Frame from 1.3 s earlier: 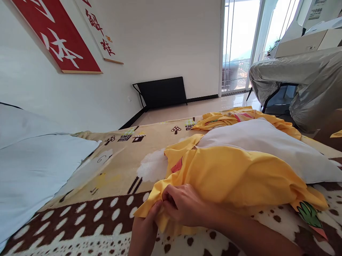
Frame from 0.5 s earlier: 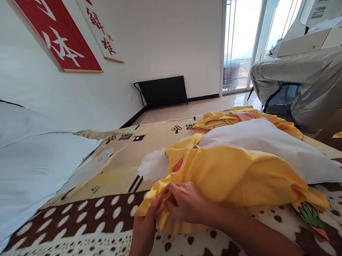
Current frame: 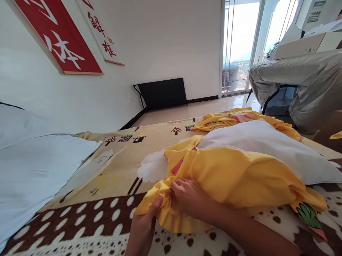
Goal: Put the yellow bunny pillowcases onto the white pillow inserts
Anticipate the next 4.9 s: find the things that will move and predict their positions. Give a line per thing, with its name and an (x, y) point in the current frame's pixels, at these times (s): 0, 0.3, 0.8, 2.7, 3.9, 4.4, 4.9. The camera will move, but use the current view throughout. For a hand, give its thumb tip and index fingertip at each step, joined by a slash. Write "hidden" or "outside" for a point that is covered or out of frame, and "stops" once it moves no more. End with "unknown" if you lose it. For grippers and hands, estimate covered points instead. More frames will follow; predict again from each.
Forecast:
yellow bunny pillowcase: (226, 178) (225, 179) (223, 175) (219, 212) (211, 202) (214, 156) (186, 167)
white pillow insert with navy stripe: (263, 144) (263, 144) (263, 144) (263, 144) (263, 144) (295, 118) (279, 149)
left hand: (163, 196)/(162, 190) (164, 198)/(163, 192) (147, 200)/(146, 191) unknown
right hand: (175, 193)/(175, 195) (179, 189)/(177, 191) (183, 175)/(184, 175) (308, 188)/(306, 184) (201, 152)/(202, 150) (240, 95)/(234, 98) (230, 149)/(224, 149)

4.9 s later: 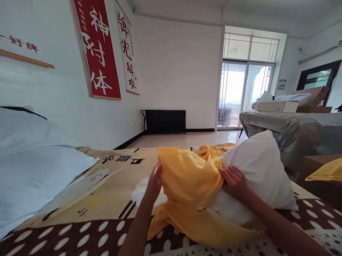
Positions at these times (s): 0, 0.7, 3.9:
yellow bunny pillowcase: (188, 186) (188, 203) (201, 172)
white pillow insert with navy stripe: (254, 178) (239, 176) (246, 168)
left hand: (162, 167)/(168, 163) (174, 185)/(174, 184) (182, 193)/(179, 184)
right hand: (221, 175)/(217, 174) (191, 170)/(184, 159) (186, 185)/(189, 190)

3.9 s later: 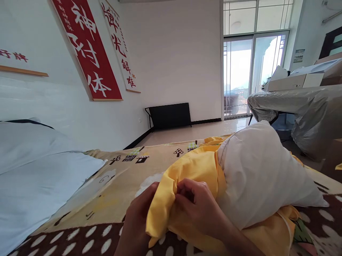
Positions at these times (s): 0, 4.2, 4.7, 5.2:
yellow bunny pillowcase: (195, 178) (155, 197) (136, 202) (128, 203)
white pillow insert with navy stripe: (256, 178) (256, 197) (251, 200) (252, 211)
right hand: (175, 197)/(179, 203) (220, 158)/(220, 155) (237, 150)/(230, 149) (218, 156)/(216, 152)

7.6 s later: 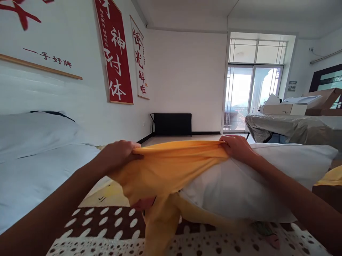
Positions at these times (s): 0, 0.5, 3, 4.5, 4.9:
yellow bunny pillowcase: (168, 172) (167, 172) (191, 160) (195, 175) (198, 183)
white pillow insert with navy stripe: (251, 183) (249, 183) (189, 187) (208, 184) (208, 184)
left hand: (143, 154)/(132, 158) (138, 161)/(134, 161) unknown
right hand: (220, 144)/(221, 148) (218, 149)/(218, 151) (203, 179)/(202, 177) (235, 188)/(229, 192) (227, 168)/(227, 175)

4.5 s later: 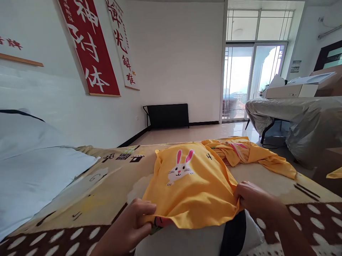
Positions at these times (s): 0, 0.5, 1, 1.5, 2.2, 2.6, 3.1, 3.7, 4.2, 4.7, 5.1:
yellow bunny pillowcase: (190, 186) (196, 192) (194, 192) (191, 196) (191, 188) (190, 188) (190, 188) (194, 185) stops
left hand: (159, 221)/(148, 232) (158, 187)/(151, 201) (152, 187)/(150, 196) (149, 201)/(141, 212) (189, 252)/(190, 202) (181, 239)/(191, 204) (178, 234)/(191, 203) (173, 214)/(179, 219) stops
right hand: (245, 200)/(236, 205) (231, 170)/(232, 177) (232, 174)/(231, 179) (228, 191)/(227, 195) (206, 199)/(201, 182) (204, 203)/(200, 185) (204, 203)/(200, 185) (208, 247)/(189, 203) (210, 243)/(189, 204) stops

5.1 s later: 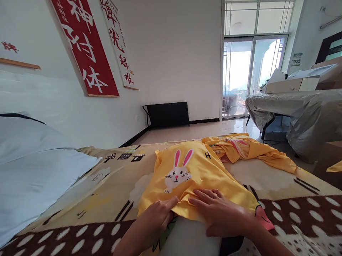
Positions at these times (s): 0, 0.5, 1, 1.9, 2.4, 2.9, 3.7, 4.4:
yellow bunny pillowcase: (192, 181) (192, 181) (188, 171) (185, 160) stops
white pillow insert with navy stripe: (195, 236) (195, 236) (195, 236) (195, 236) (186, 207) hidden hidden hidden
left hand: (173, 211)/(179, 215) (175, 218)/(179, 214) (151, 207)/(159, 206) (161, 165)/(162, 166) (156, 229)/(157, 219) outside/(139, 226) (195, 187)/(198, 194) (203, 188)/(197, 203)
right hand: (211, 237)/(189, 201) (214, 228)/(189, 201) (246, 178)/(238, 180) (214, 155)/(215, 156) (230, 201)/(225, 191) (264, 214)/(243, 183) (205, 180)/(205, 187) (212, 196)/(204, 181)

